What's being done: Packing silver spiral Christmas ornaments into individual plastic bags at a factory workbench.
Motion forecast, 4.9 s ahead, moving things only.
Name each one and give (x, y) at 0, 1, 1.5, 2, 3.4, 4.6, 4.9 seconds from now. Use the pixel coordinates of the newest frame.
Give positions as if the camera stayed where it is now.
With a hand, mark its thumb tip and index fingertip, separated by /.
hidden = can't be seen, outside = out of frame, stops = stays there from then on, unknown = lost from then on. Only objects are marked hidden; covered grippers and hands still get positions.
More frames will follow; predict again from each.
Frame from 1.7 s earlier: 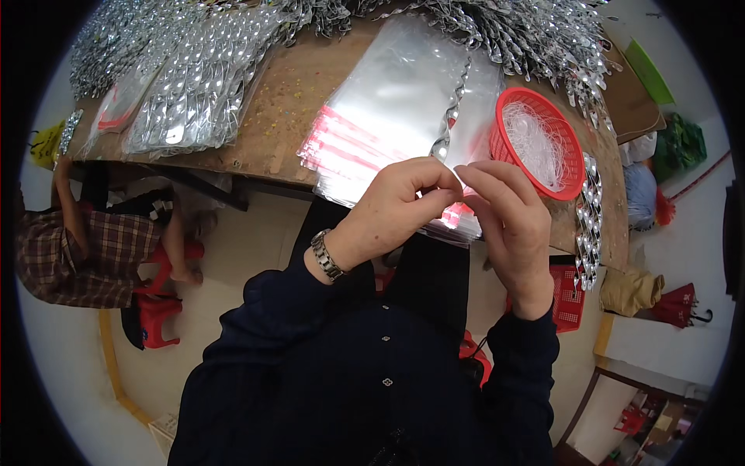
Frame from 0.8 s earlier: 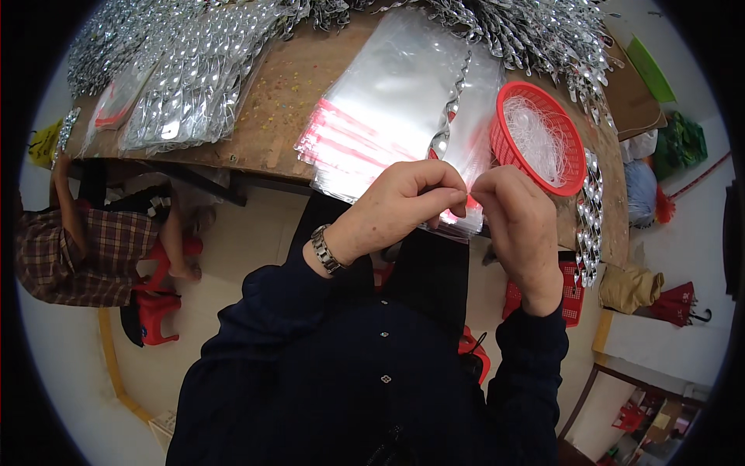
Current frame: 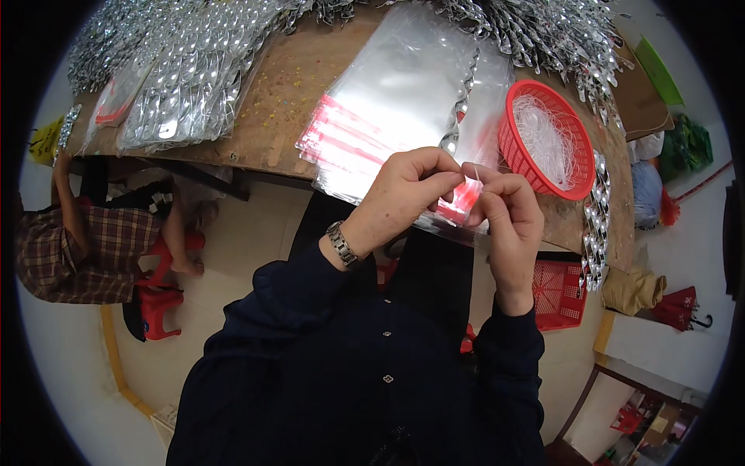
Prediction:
thin clear hanging string: (475, 174) (461, 177) (469, 180) (467, 183) (468, 182) (473, 185) (482, 189)
left hand: (459, 177)/(459, 184) (457, 177)/(461, 182) (458, 182)/(462, 190) (460, 191)/(463, 199) stops
right hand: (486, 192)/(485, 194) (463, 203)/(465, 200) (482, 186)/(480, 185) (479, 184)/(476, 183) (477, 192)/(479, 188) (484, 189)/(483, 186) (510, 182)/(503, 179)

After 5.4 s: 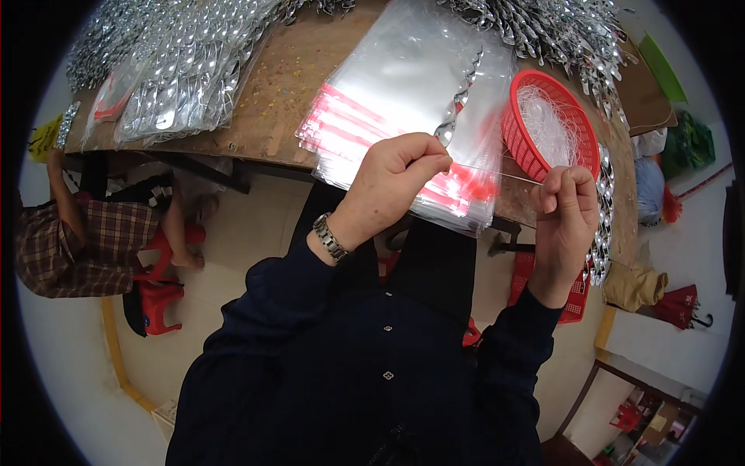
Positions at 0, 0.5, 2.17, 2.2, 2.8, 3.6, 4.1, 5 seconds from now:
silver spiral ornament: (460, 99) (469, 102) (470, 117) (473, 120) (422, 223) (598, 227) (591, 183) (598, 180)
thin clear hanging string: (496, 172) (479, 179) (470, 190) (471, 193) (328, 299) hidden hidden hidden
left hand: (446, 162)/(446, 166) (462, 175)/(459, 180) (435, 173)/(439, 179) (439, 182)/(443, 189) (280, 232)/(271, 260) (436, 173)/(450, 171) (436, 173)/(447, 175) (406, 123)/(418, 122)
right hand: (568, 177)/(564, 180) (501, 187)/(501, 179) (515, 195)/(510, 199) (504, 196)/(499, 199) (466, 199)/(473, 168) (616, 210)/(617, 216) (588, 171)/(593, 178) (616, 154)/(615, 146)

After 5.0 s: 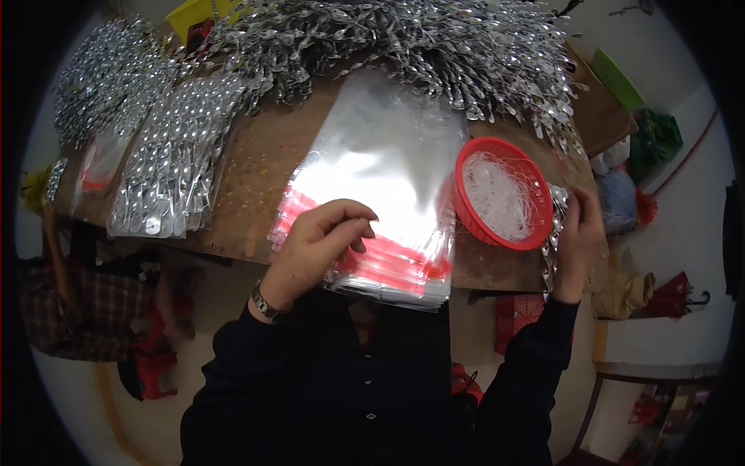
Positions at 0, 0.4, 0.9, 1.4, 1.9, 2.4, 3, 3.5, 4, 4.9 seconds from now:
silver spiral ornament: hidden hidden hidden (296, 94) (359, 178) (321, 276) (401, 247) (399, 250) (390, 233) (402, 223)
thin clear hanging string: hidden hidden hidden hidden hidden hidden hidden hidden (486, 169) (424, 259)
left hand: (361, 223)/(372, 219) (292, 106)/(280, 97) (290, 87)/(284, 89) (291, 107)/(290, 116) (374, 258)/(376, 270) (414, 311)/(424, 281) (397, 265)/(399, 274) (395, 268)/(399, 274) (393, 250)/(392, 261) (413, 244)/(411, 253)
right hand: (571, 198)/(569, 190) (461, 254)/(457, 243) (433, 279)/(427, 272) (415, 283)/(410, 275) (399, 266)/(396, 257) (449, 280)/(448, 273) (498, 165)/(498, 162) (470, 155)/(475, 154) (502, 156)/(499, 163) (428, 263)/(431, 249)

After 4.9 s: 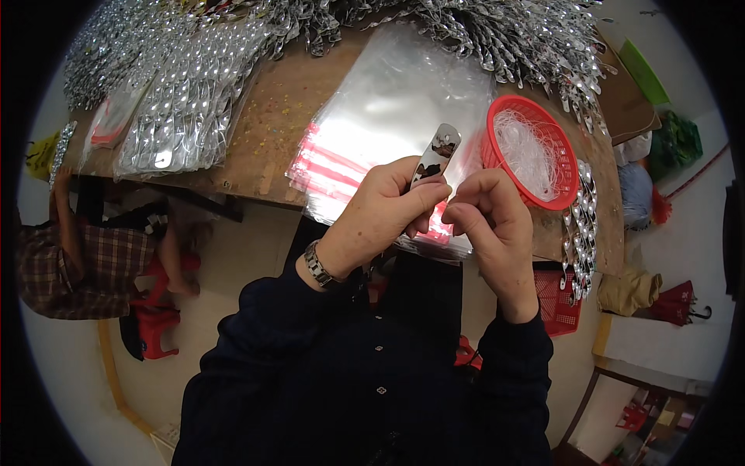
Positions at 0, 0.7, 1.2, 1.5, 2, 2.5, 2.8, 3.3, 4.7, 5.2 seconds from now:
silver spiral ornament: (432, 163) (425, 172) (414, 168) (428, 170) (444, 187) (446, 189) (447, 192) (445, 210) (345, 255) (399, 198)
thin clear hanging string: (452, 204) (455, 205) (484, 183) (483, 187) (484, 187) (485, 182) (486, 182) (484, 185) (534, 274) hidden
left hand: (442, 185)/(439, 195) (442, 197)/(445, 200) (433, 191)/(435, 197) (421, 173)/(442, 195) (437, 202)/(448, 202) (438, 209)/(448, 204) (440, 212)/(450, 206) (448, 225)/(452, 215) (509, 270)/(525, 262) (557, 289)/(567, 279)
right hand: (455, 208)/(460, 193) (456, 214)/(466, 201) (457, 211)/(458, 209) (475, 206)/(477, 208) (474, 204)/(478, 208) (471, 203)/(474, 207) (472, 201)/(474, 205) (473, 200)/(477, 196) (513, 265)/(525, 257) (561, 287)/(575, 285)

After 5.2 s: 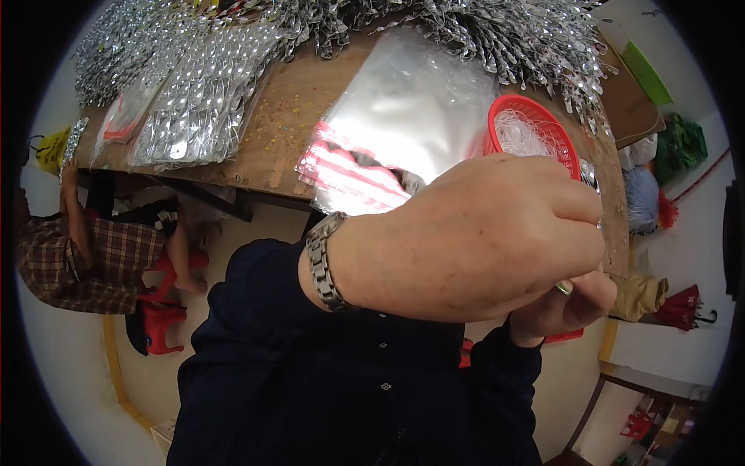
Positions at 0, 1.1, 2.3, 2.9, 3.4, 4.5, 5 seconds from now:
silver spiral ornament: (390, 172) (388, 122) stops
thin clear hanging string: hidden (445, 223) (431, 190) (430, 189) (437, 198) (427, 200) (425, 200)
left hand: (552, 269)/(562, 259) (374, 133)/(382, 136) (401, 164)/(408, 159) (420, 183)/(428, 173) (426, 205)/(429, 204) (418, 188)/(426, 189) (416, 186)/(424, 187)
right hand: (558, 271)/(572, 267) (478, 242)/(473, 226) (455, 208)/(455, 206) (437, 201)/(433, 192) (451, 195)/(447, 198) (432, 214)/(434, 215) (428, 216)/(432, 218)

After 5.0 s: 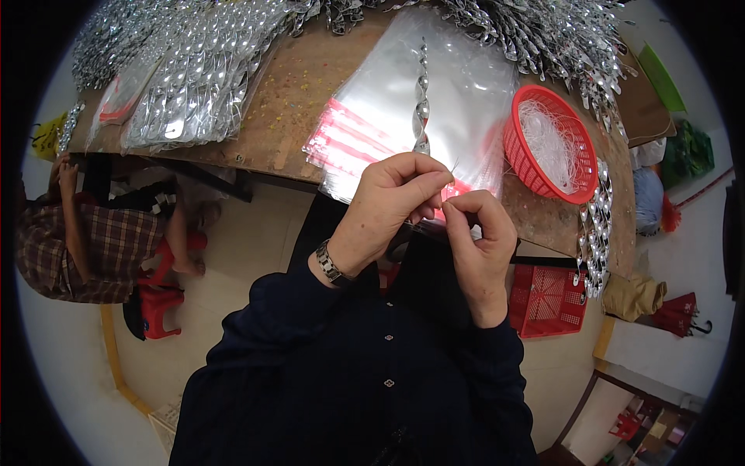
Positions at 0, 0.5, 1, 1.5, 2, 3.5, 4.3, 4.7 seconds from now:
thin clear hanging string: (448, 190) (447, 193) (447, 194) (460, 183) (476, 195) (484, 166) (461, 166) (466, 174)
left hand: (440, 175)/(448, 176) (441, 174)/(447, 177) (442, 176)/(447, 178) (447, 183)/(452, 182) (456, 198)/(464, 196) (455, 173)/(458, 174) (459, 175)/(460, 180) (455, 174)/(457, 183)

